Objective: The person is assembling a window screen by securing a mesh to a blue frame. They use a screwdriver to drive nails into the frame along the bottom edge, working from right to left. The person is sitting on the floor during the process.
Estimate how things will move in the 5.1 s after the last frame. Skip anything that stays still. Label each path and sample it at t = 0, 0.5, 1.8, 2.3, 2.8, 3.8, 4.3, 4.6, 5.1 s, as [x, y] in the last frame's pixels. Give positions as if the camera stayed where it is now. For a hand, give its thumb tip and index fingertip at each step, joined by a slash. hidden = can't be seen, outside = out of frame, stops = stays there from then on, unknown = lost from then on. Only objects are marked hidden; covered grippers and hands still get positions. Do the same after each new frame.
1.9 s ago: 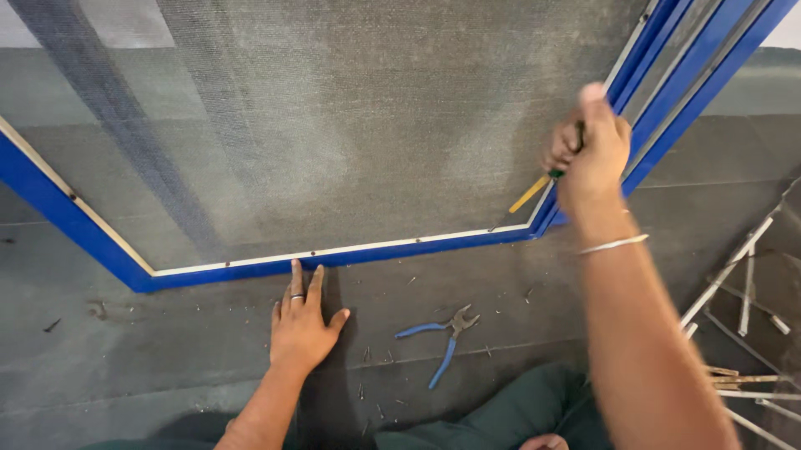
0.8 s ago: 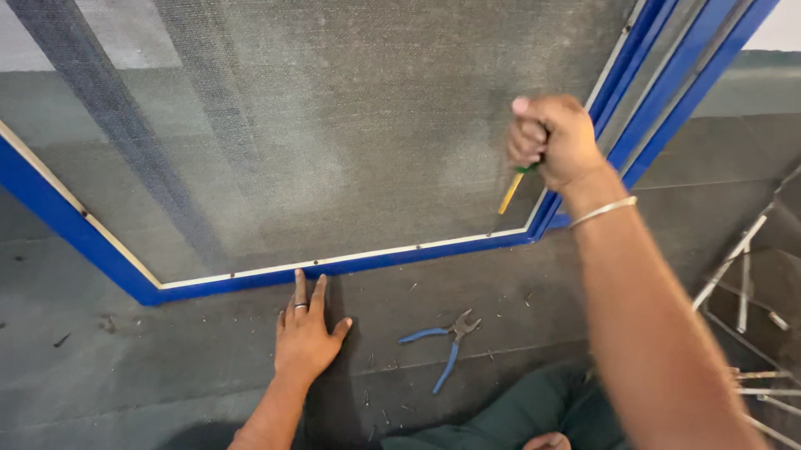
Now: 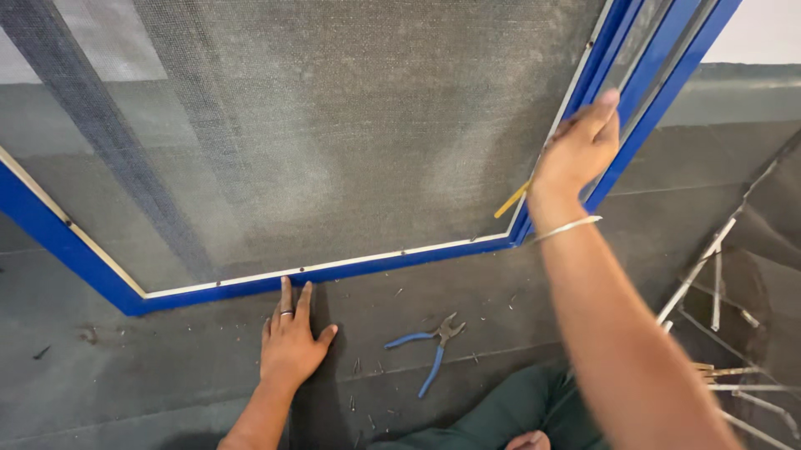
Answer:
screwdriver with green handle and yellow shaft: [526, 188] [500, 186] [520, 176] [507, 199] [518, 199] [509, 182] [489, 200] [517, 200] [524, 203]
right hand: [598, 91]/[570, 123] [526, 110]/[537, 137] [557, 85]/[560, 127] [553, 111]/[542, 138] [614, 109]/[573, 131] [530, 99]/[543, 139] [484, 140]/[512, 165] [585, 109]/[553, 152] [594, 119]/[566, 156]

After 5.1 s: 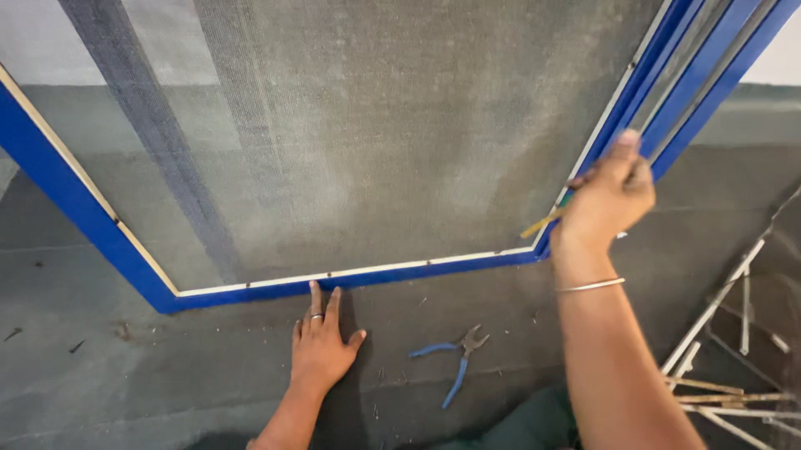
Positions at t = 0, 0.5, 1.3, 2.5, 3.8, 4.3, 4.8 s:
screwdriver with green handle and yellow shaft: [553, 215] [562, 209] [529, 211] [531, 206] [565, 228] [559, 219] [463, 319]
left hand: [362, 336]/[333, 287] [362, 336]/[334, 287] [363, 338]/[333, 288] [366, 338]/[336, 289] [368, 331]/[337, 284] [370, 331]/[339, 285] [408, 340]/[402, 332]
right hand: [627, 135]/[598, 171] [638, 117]/[610, 153] [545, 136]/[560, 175] [545, 117]/[566, 151] [593, 216]/[617, 209] [606, 223]/[587, 198] [508, 311]/[509, 296]

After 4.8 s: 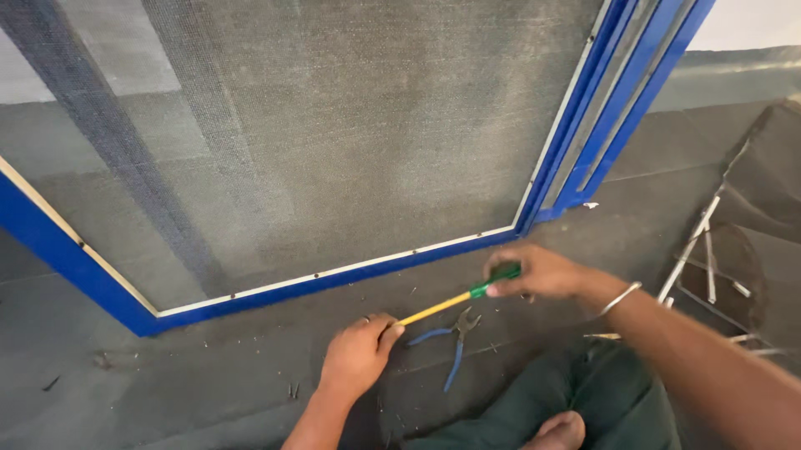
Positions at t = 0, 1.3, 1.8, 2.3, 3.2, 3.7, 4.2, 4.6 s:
screwdriver with green handle and yellow shaft: [451, 301] [437, 309] [483, 229] [468, 213] [440, 196] [436, 192] [439, 206] [442, 197]
left hand: [399, 328]/[392, 321] [388, 328]/[385, 321] [380, 310]/[385, 307] [367, 305]/[366, 300] [363, 307]/[360, 302] stops
right hand: [492, 287]/[491, 274] [511, 224]/[506, 226] [569, 149]/[549, 183] [530, 151]/[519, 186] [468, 104]/[467, 147] [458, 92]/[452, 139] [469, 119]/[464, 158] [493, 90]/[472, 134]

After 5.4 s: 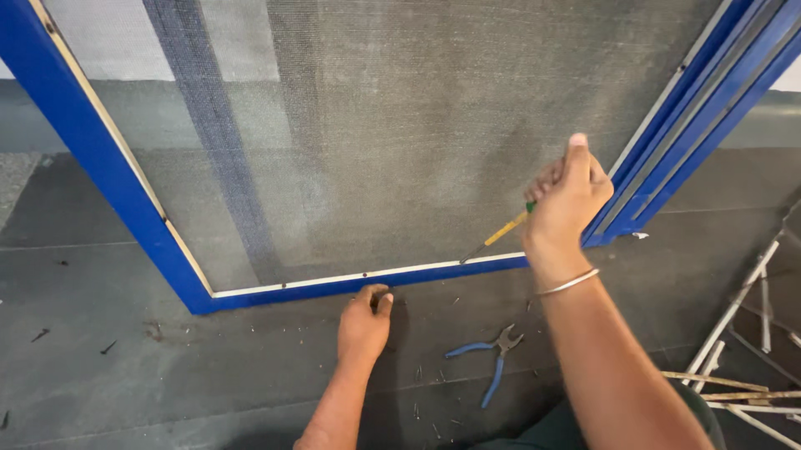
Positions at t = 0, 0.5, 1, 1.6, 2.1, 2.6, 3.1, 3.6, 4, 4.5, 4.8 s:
screwdriver with green handle and yellow shaft: [519, 219] [513, 215] [516, 193] [504, 204] [495, 214] [471, 237] [531, 219] [503, 195] [499, 224] [520, 203] [493, 213]
right hand: [568, 136]/[560, 172] [583, 123]/[556, 157] [551, 107]/[554, 141] [517, 126]/[544, 158] [505, 141]/[528, 165] [498, 129]/[491, 167] [627, 131]/[603, 156] [533, 104]/[542, 132] [569, 135]/[544, 155] [613, 114]/[565, 144] [511, 119]/[532, 160]

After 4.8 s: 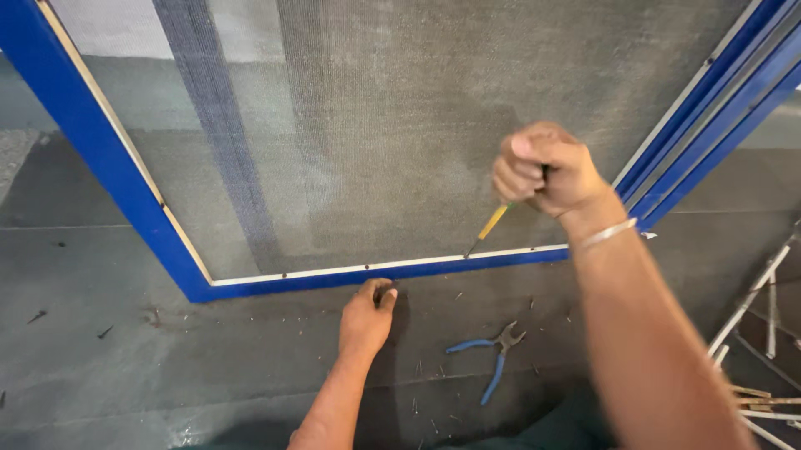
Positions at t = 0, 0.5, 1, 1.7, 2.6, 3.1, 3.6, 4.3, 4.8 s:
screwdriver with green handle and yellow shaft: [502, 209] [493, 214] [493, 200] [498, 218] [499, 226] [542, 219] [489, 217] [512, 232] [547, 205]
left hand: [393, 291]/[386, 282] [393, 292]/[386, 283] [484, 208]/[463, 166] [514, 123]/[508, 153] [495, 99]/[501, 142] [578, 204]/[533, 200] [488, 104]/[489, 141] [518, 91]/[518, 138] [593, 162]/[545, 176]
right hand: [525, 111]/[544, 156] [516, 120]/[516, 160] [497, 178]/[487, 165] [629, 228]/[604, 228] [609, 227]/[585, 228] [602, 229]/[579, 230] [600, 228]/[576, 230] [595, 229]/[572, 229] [589, 229]/[567, 229]

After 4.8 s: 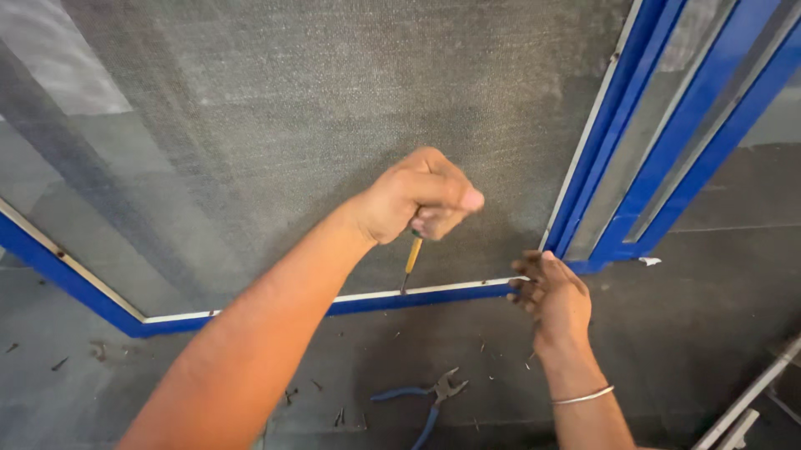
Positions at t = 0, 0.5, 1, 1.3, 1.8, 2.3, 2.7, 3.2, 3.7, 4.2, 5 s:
screwdriver with green handle and yellow shaft: [417, 243] [407, 233] [403, 266] [404, 243] [371, 234] [381, 244] [345, 257] [316, 287] [140, 290] [161, 294] [162, 298]
left hand: [465, 190]/[417, 208] [457, 165]/[431, 198] [408, 128]/[416, 161] [418, 210]/[446, 185] [396, 175]/[349, 172] [393, 208]/[379, 166] [366, 208]/[334, 197] [334, 277]/[331, 239] [64, 228]/[128, 252] [99, 250]/[141, 278] [104, 256]/[145, 287]
right hand: [548, 256]/[526, 256] [544, 256]/[524, 257] [542, 256]/[521, 258] [542, 254]/[522, 256] [538, 252]/[518, 254] [524, 255]/[506, 260] [441, 288]/[446, 288] [414, 293]/[427, 287] [388, 326]/[391, 288] [401, 338]/[404, 305] [408, 331]/[416, 298]

